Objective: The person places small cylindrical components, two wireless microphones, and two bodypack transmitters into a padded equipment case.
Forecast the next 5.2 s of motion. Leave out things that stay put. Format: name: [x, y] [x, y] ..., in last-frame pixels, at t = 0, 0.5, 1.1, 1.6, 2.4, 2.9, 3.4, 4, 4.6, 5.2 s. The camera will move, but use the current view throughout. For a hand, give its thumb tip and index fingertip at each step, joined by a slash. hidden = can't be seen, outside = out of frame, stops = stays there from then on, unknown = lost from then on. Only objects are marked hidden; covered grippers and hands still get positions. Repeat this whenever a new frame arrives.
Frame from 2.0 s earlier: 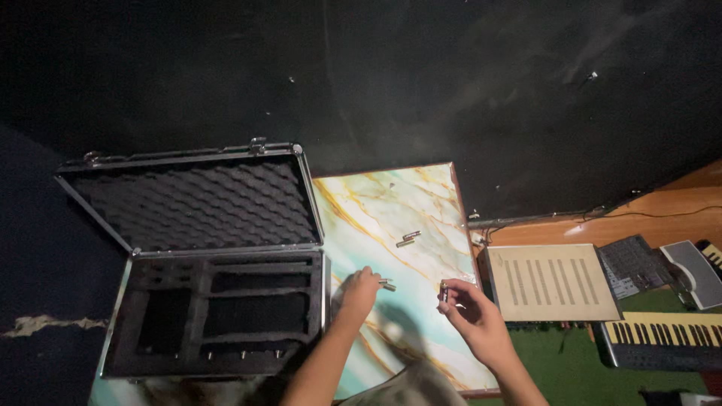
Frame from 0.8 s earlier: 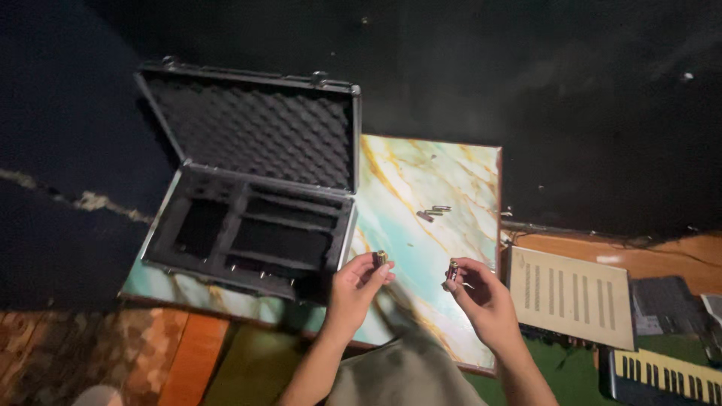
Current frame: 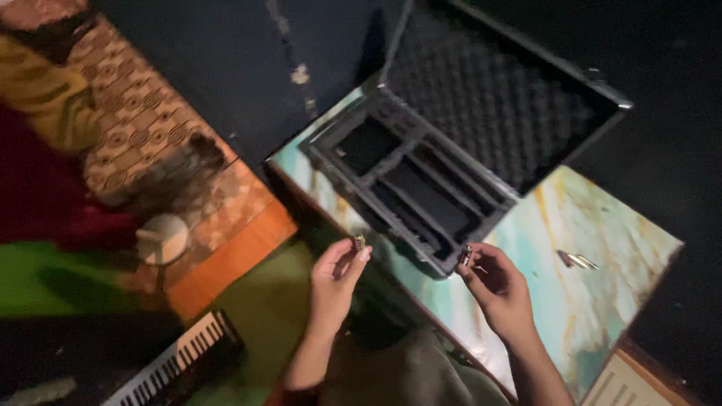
small black and gold battery: [466, 255] [323, 257] [261, 179] [270, 125] [348, 95] [395, 89] [407, 85] [413, 79] [413, 80] [406, 85]
small black and gold battery: [359, 244] [215, 291] [172, 230] [183, 139] [285, 56] [324, 54] [346, 50] [382, 62] [383, 61] hidden
left hand: [363, 255]/[361, 244] [223, 298]/[219, 289] [179, 235]/[176, 230] [186, 144]/[187, 140] [281, 64]/[289, 56] [322, 62]/[328, 54] [341, 56]/[343, 47] [379, 64]/[383, 60] [380, 64]/[382, 61] [369, 81]/[375, 64]
right hand: [462, 271]/[466, 248] [322, 275]/[322, 251] [263, 191]/[259, 171] [270, 141]/[270, 121] [336, 106]/[352, 93] [386, 100]/[400, 87] [398, 96]/[410, 84] [404, 90]/[415, 79] [405, 91]/[415, 80] [398, 95]/[408, 84]

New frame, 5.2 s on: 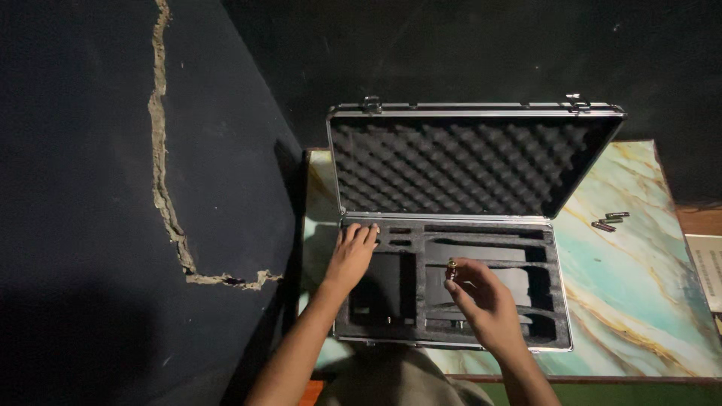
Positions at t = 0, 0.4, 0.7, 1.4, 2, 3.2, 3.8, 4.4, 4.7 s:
small black and gold battery: [451, 271] [447, 270] [446, 270] [451, 267] [422, 236] hidden hidden hidden hidden
left hand: [376, 248]/[374, 227] [372, 233]/[375, 225] [374, 233]/[377, 227] [387, 240]/[375, 232] [371, 241]/[364, 220] stops
right hand: [449, 287]/[451, 266] [447, 287]/[450, 266] [446, 287]/[448, 266] [449, 283]/[450, 262] [430, 248]/[430, 234] [421, 233]/[416, 220] [413, 234]/[414, 221] [407, 233]/[409, 218] [389, 225]/[402, 219]

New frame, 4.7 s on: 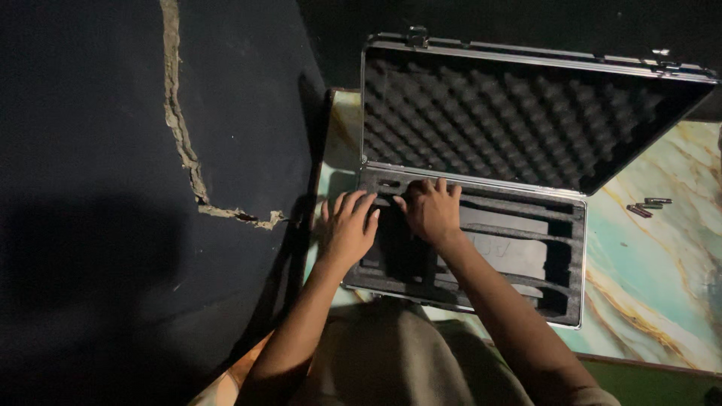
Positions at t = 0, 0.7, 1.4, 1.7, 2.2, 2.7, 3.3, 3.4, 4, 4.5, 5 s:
left hand: [376, 214]/[371, 196] [381, 213]/[374, 193] [377, 271]/[379, 228] [388, 279]/[391, 235] [418, 334]/[434, 285] outside outside outside outside outside outside
right hand: [397, 199]/[410, 192] [442, 214]/[446, 192] [538, 293]/[545, 254] [562, 311]/[581, 272] outside outside outside outside outside outside outside

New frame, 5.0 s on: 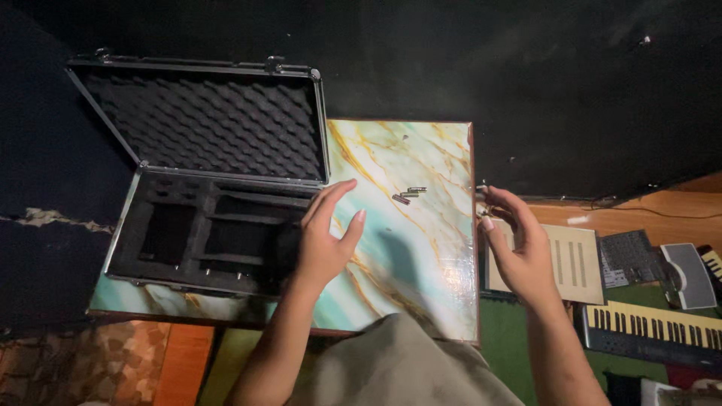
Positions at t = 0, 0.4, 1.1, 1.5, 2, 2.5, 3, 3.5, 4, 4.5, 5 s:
small black and gold battery: [400, 200] [400, 200] [389, 204] [385, 205] [392, 225] [387, 221] [354, 244] [284, 303] outside outside outside
small black and gold battery: [410, 195] [410, 195] [409, 201] [408, 203] [421, 216] [463, 222] [451, 261] [406, 271] [309, 335] outside outside
left hand: [360, 214]/[351, 184] [395, 210]/[398, 198] [401, 214]/[406, 204] [398, 220]/[404, 215] [389, 228]/[388, 226] [387, 234]/[391, 225] [357, 261]/[357, 233] [291, 320]/[284, 289] outside outside outside
right hand: [485, 222]/[491, 191] [441, 213]/[441, 202] [414, 214]/[412, 201] [412, 213]/[410, 203] [427, 226]/[423, 213] [466, 227]/[464, 214] [456, 267]/[455, 242] [412, 285]/[408, 255] [322, 350]/[305, 316] outside outside

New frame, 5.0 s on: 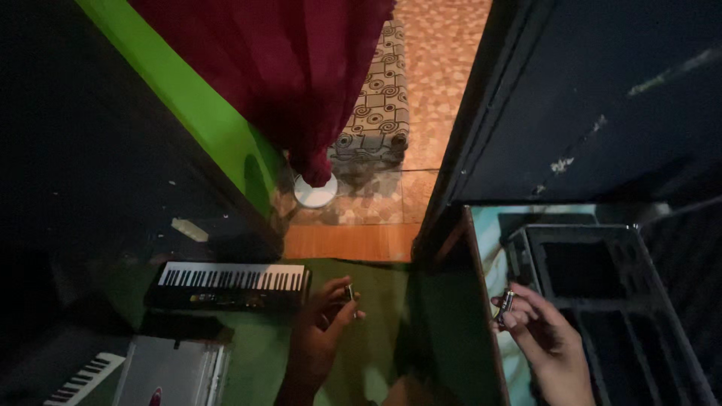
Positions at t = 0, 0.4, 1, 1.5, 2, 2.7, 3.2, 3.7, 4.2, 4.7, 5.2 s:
small black and gold battery: [350, 293] [359, 241] [415, 150] [512, 130] [637, 202] [680, 221] [660, 229] [667, 233] hidden hidden hidden
small black and gold battery: [507, 303] [503, 247] [523, 196] [571, 215] [711, 318] [710, 298] [678, 253] [687, 255] hidden hidden hidden
left hand: [351, 309]/[348, 283] [360, 253]/[358, 231] [410, 156]/[415, 145] [508, 131]/[521, 130] [628, 205]/[643, 199] [664, 221]/[679, 217] [657, 227]/[663, 230] [658, 230]/[670, 230] [654, 240]/[670, 236] [646, 245]/[658, 241] [646, 246]/[657, 243]
right hand: [509, 321]/[511, 287] [507, 260]/[508, 234] [521, 209]/[533, 192] [562, 218]/[581, 217] [695, 324]/outside [699, 307]/[712, 304] [675, 260]/[679, 254] [683, 262]/[692, 259] [670, 261]/[679, 258] [664, 255]/[679, 256] [665, 255]/[679, 261]

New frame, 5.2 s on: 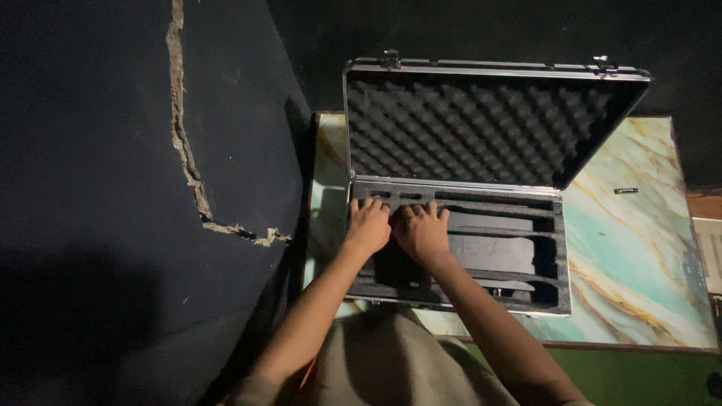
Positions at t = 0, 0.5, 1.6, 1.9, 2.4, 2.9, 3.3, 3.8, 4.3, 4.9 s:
left hand: [384, 225]/[385, 214] [358, 241]/[360, 223] [396, 315]/[393, 269] [449, 353]/[457, 306] outside outside outside outside outside outside
right hand: [397, 225]/[405, 215] [437, 239]/[436, 218] [561, 372]/[600, 339] outside outside outside outside outside outside outside

